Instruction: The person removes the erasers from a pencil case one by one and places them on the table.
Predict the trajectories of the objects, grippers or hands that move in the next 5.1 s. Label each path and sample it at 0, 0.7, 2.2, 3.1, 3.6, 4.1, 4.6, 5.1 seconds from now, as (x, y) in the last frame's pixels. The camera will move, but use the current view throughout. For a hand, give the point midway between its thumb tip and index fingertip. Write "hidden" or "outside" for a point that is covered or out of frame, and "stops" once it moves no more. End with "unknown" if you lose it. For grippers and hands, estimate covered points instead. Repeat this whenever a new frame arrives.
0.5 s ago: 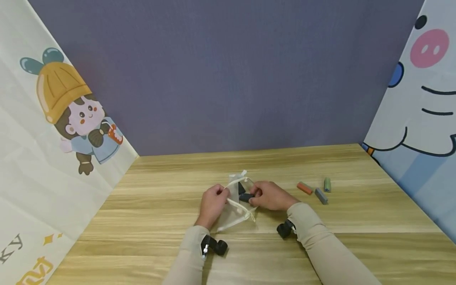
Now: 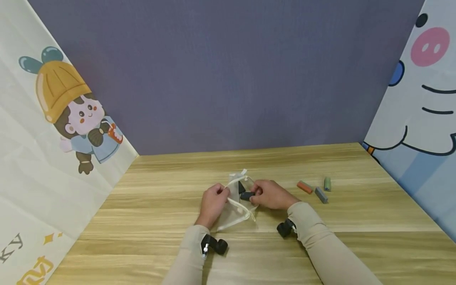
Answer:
black eraser: (247, 196) (248, 195) (249, 195) (253, 189) (255, 187) (257, 187) (258, 186) (262, 186)
right hand: (253, 198) (254, 197) (254, 195) (259, 189) (262, 185) (265, 186) (267, 186) (270, 184)

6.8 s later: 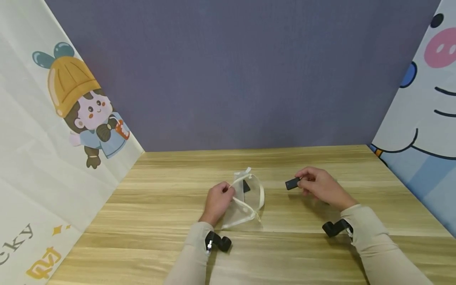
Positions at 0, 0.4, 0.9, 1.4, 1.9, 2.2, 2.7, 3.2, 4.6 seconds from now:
black eraser: (292, 184) (298, 182) (302, 184) (307, 187) (309, 188) (311, 190) (313, 193) (310, 198) (312, 203)
right hand: (301, 180) (306, 178) (311, 178) (315, 181) (317, 182) (320, 184) (319, 189) (317, 194) (317, 188)

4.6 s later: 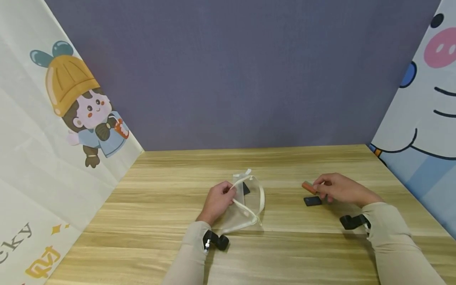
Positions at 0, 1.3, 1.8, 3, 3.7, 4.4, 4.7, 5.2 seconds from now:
right hand: (316, 188) (300, 186) (288, 187) (270, 186) (261, 190) (252, 192) (250, 193) (248, 195)

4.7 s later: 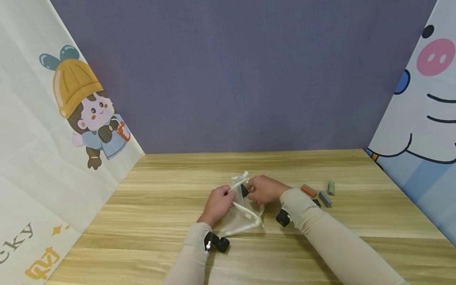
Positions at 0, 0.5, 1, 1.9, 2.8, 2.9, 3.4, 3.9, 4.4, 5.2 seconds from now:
right hand: (250, 194) (248, 197) (248, 194) (247, 198) (249, 199) (250, 197) (255, 199) stops

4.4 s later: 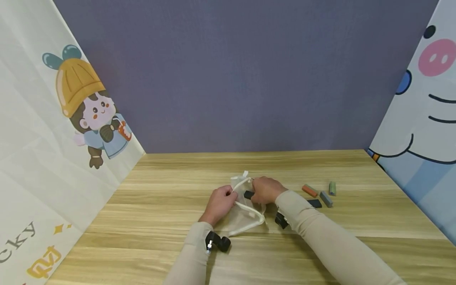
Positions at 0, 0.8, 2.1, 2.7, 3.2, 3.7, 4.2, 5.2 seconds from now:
black eraser: (249, 195) (252, 196) (253, 197) (254, 197) (255, 196) (257, 194) (260, 194) (265, 192)
right hand: (259, 201) (258, 202) (257, 200) (258, 198) (258, 197) (260, 196) (262, 195) (267, 194)

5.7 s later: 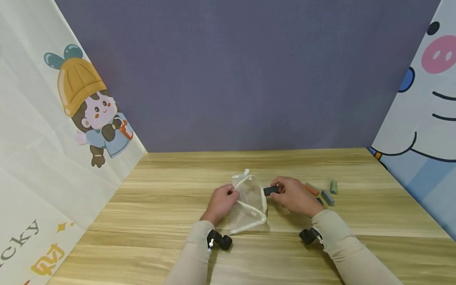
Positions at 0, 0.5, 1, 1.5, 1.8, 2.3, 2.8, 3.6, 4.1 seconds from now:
black eraser: (271, 191) (277, 192) (285, 195) (290, 195) (294, 196) (300, 196) (306, 195) (317, 203) (320, 207)
right hand: (273, 192) (279, 194) (287, 197) (293, 198) (297, 198) (303, 198) (310, 199) (320, 206) (325, 211)

